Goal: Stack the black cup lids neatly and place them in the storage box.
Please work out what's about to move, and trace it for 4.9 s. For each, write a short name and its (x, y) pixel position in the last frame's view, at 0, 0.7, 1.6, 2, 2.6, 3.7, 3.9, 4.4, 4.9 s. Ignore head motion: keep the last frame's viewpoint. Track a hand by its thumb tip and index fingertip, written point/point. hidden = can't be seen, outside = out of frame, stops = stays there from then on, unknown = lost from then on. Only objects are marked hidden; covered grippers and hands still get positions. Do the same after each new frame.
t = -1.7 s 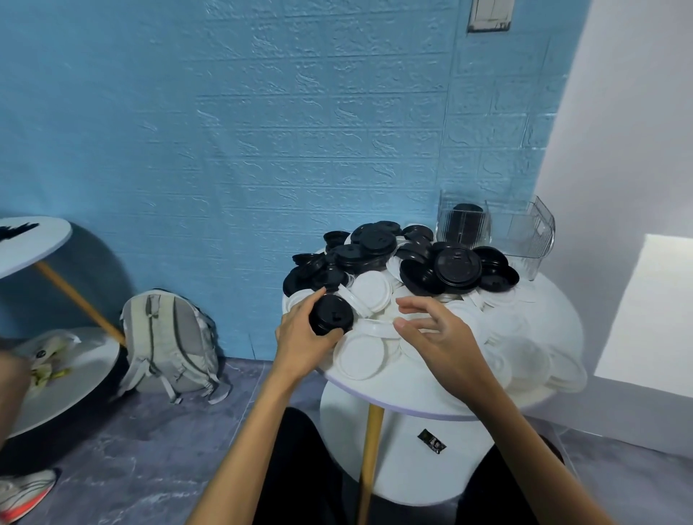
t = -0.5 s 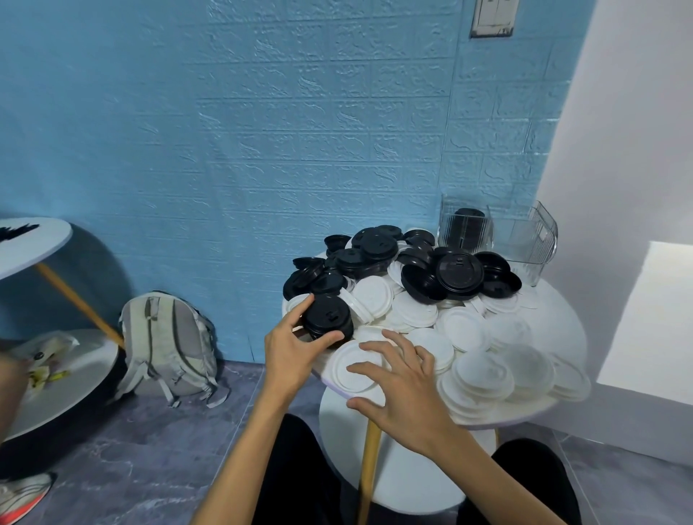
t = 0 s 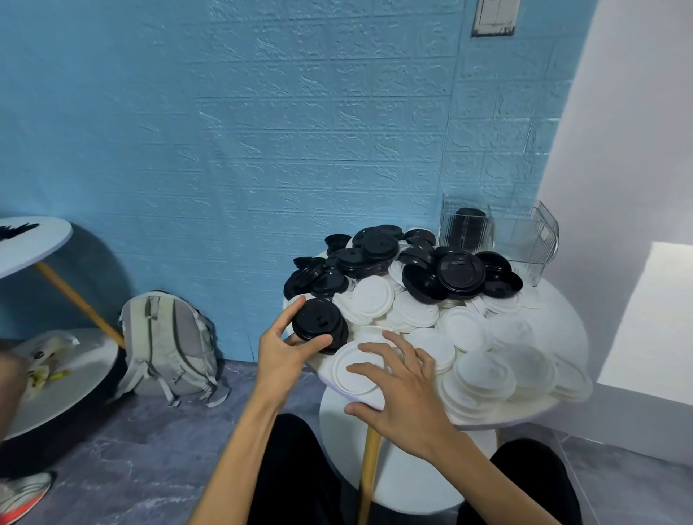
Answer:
stack of black cup lids: (321, 325) (318, 330) (392, 356) (403, 362) (411, 359) (412, 339) (405, 331) (406, 330) (409, 338)
black cup lid: (460, 273) (460, 273) (460, 273) (460, 273) (460, 273) (462, 270) (461, 270) (467, 250) (416, 313)
left hand: (331, 344)/(309, 299) (323, 360)/(305, 305) (405, 389)/(383, 324) (436, 392)/(399, 334) (422, 365)/(412, 325) (413, 337)/(403, 302) (439, 350)/(402, 301) (443, 366)/(400, 305) (456, 358)/(399, 294)
right hand: (344, 406)/(350, 377) (360, 355)/(361, 328) (394, 345)/(378, 330) (397, 346)/(385, 333) (410, 333)/(389, 327) (458, 273)/(473, 227) (461, 291)/(456, 230) (449, 273)/(467, 226) (408, 342)/(405, 296)

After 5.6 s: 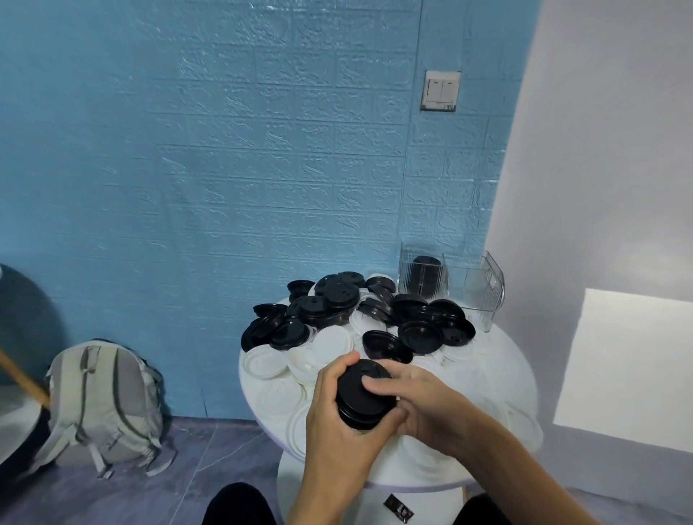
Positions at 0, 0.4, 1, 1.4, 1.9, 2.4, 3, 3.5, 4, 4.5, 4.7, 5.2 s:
stack of black cup lids: (365, 397) (360, 397) (351, 396) (345, 393) (343, 397) (345, 397) (356, 392) (359, 396) (365, 397) (368, 392) (359, 392) (358, 392)
black cup lid: (387, 347) (387, 347) (387, 347) (380, 350) (381, 356) (387, 332) (354, 376) hidden hidden hidden hidden hidden
black cup lid: (420, 337) (420, 337) (420, 337) (420, 337) (420, 337) (420, 337) (420, 337) (420, 337) (420, 337) (420, 337) (435, 379) (432, 367)
left hand: (401, 419)/(364, 359) (406, 422)/(366, 370) (388, 412)/(360, 361) (380, 413)/(344, 354) (384, 417)/(343, 361) (385, 415)/(344, 360) (402, 426)/(347, 341) (407, 436)/(362, 357) (409, 433)/(384, 369) (404, 426)/(378, 362) (398, 423)/(367, 363) (397, 427)/(363, 361)
right hand: (355, 386)/(347, 374) (353, 397)/(338, 379) (352, 395)/(351, 373) (387, 372)/(385, 347) (377, 383)/(376, 367) (403, 341)/(402, 338) (379, 355)/(356, 360) (358, 397)/(350, 370) (358, 405)/(349, 371) (399, 371)/(394, 357) (431, 378)/(438, 338) (416, 390)/(427, 338)

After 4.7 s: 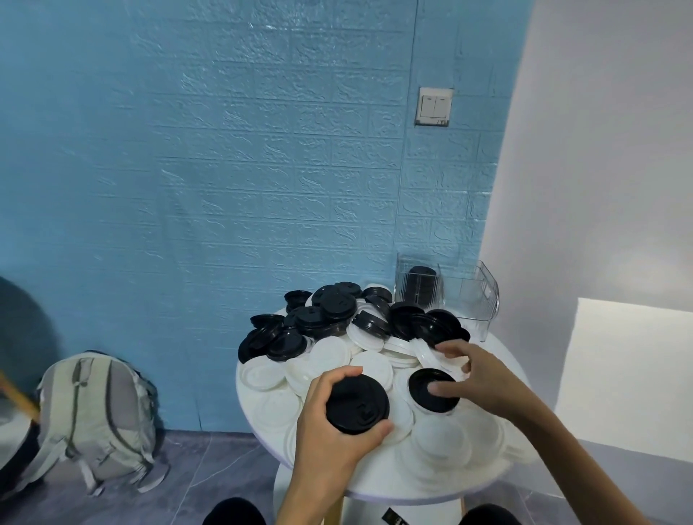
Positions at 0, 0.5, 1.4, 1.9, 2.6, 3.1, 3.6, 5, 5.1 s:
stack of black cup lids: (357, 404) (356, 404) (353, 406) (344, 404) (352, 401) (328, 399) (280, 380) (233, 369) (231, 366)
black cup lid: (432, 390) (429, 377) (405, 369) (367, 379) hidden hidden hidden hidden hidden
black cup lid: hidden hidden hidden hidden hidden (259, 336) (259, 336) (266, 313) (268, 303)
left hand: (396, 435)/(365, 374) (395, 439)/(361, 373) (391, 436)/(354, 376) (387, 425)/(339, 349) (392, 425)/(365, 375) (368, 422)/(337, 372) (320, 401)/(287, 349) (266, 385)/(237, 346) (266, 384)/(237, 345)
right hand: (428, 388)/(435, 349) (414, 401)/(424, 348) (386, 387)/(396, 336) (366, 408)/(373, 352) (356, 391)/(354, 365) (323, 400)/(336, 349) (299, 365)/(303, 346) (249, 335)/(266, 295) (257, 333)/(269, 286)

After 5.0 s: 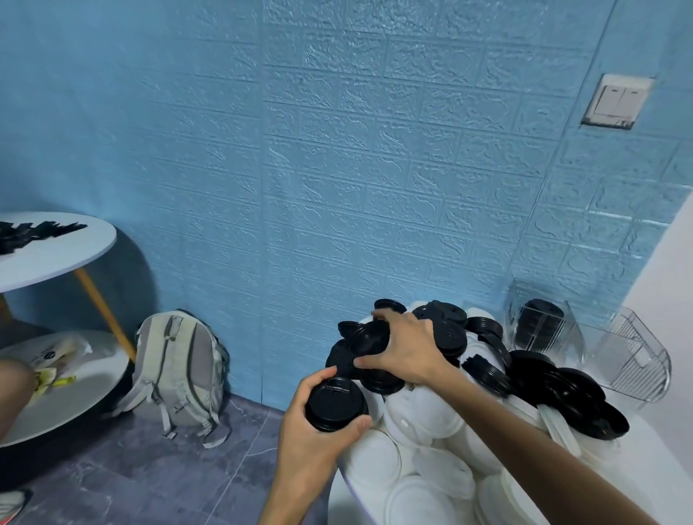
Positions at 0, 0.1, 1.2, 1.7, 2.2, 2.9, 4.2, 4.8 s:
stack of black cup lids: (335, 404) (334, 401) (404, 424) (394, 416) (355, 408) (316, 390) (349, 344) (483, 371)
black cup lid: (370, 338) (379, 331) (410, 409) hidden hidden hidden hidden hidden
black cup lid: (350, 328) (350, 328) (350, 328) (350, 328) (350, 328) (356, 332) (366, 260) (483, 345)
left hand: (369, 434)/(342, 378) (371, 433)/(342, 376) (454, 466)/(407, 392) (449, 456)/(407, 396) (399, 435)/(365, 383) (356, 413)/(326, 372) (388, 359)/(353, 323) (536, 404)/(492, 321)
right hand: (350, 361)/(370, 312) (364, 365)/(378, 306) (403, 439)/(389, 376) (391, 417)/(386, 371) (372, 391)/(370, 356) (326, 320)/(345, 293) (355, 249)/(361, 235) (506, 383)/(489, 335)

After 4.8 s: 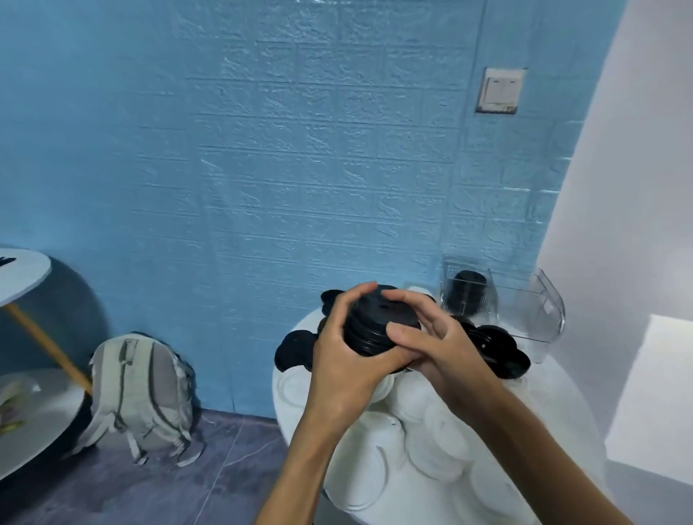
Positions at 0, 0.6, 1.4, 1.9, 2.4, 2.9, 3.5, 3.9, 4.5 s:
stack of black cup lids: (375, 330) (400, 354) (404, 406) (397, 420) (385, 421) (358, 414) (321, 409) (324, 407) (342, 405)
black cup lid: hidden hidden (348, 330) (348, 330) (348, 330) (348, 330) (356, 332) (361, 335) (383, 310)
left hand: (418, 349)/(380, 288) (445, 373)/(402, 330) (458, 433)/(406, 360) (455, 451)/(394, 376) (426, 459)/(380, 385) (397, 441)/(348, 376) (359, 430)/(317, 374) (361, 430)/(321, 373) (379, 430)/(339, 370)
right hand: (386, 335)/(381, 300) (400, 343)/(385, 332) (402, 382)/(375, 384) (403, 379)/(372, 383) (379, 388)/(374, 375) (374, 390)/(350, 398) (360, 352)/(356, 334) (367, 344)/(364, 341) (400, 311)/(398, 318)

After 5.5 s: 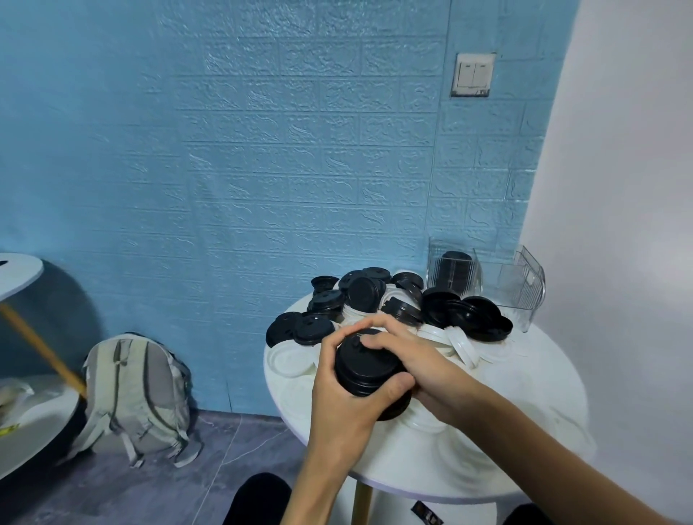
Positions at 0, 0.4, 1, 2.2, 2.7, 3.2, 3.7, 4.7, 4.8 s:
stack of black cup lids: (370, 371) (355, 375) (297, 382) (311, 376) (307, 379) (261, 379) (246, 386) (261, 377) (274, 372)
black cup lid: (313, 328) (313, 328) (304, 321) (309, 352) (305, 365) hidden hidden hidden hidden
black cup lid: (285, 329) (285, 329) (285, 329) (285, 329) (285, 329) (285, 329) (276, 328) (256, 337) (271, 342)
left hand: (414, 385)/(371, 328) (387, 387)/(355, 332) (334, 390)/(297, 345) (350, 386)/(281, 328) (345, 388)/(308, 343) (301, 386)/(262, 347) (286, 395)/(247, 354) (299, 378)/(251, 329) (311, 380)/(265, 327)
right hand: (361, 341)/(353, 330) (344, 346)/(337, 336) (280, 340)/(298, 309) (299, 391)/(288, 344) (297, 375)/(295, 348) (251, 323)/(267, 296) (271, 347)/(275, 319) (250, 364)/(244, 323) (264, 367)/(252, 325)

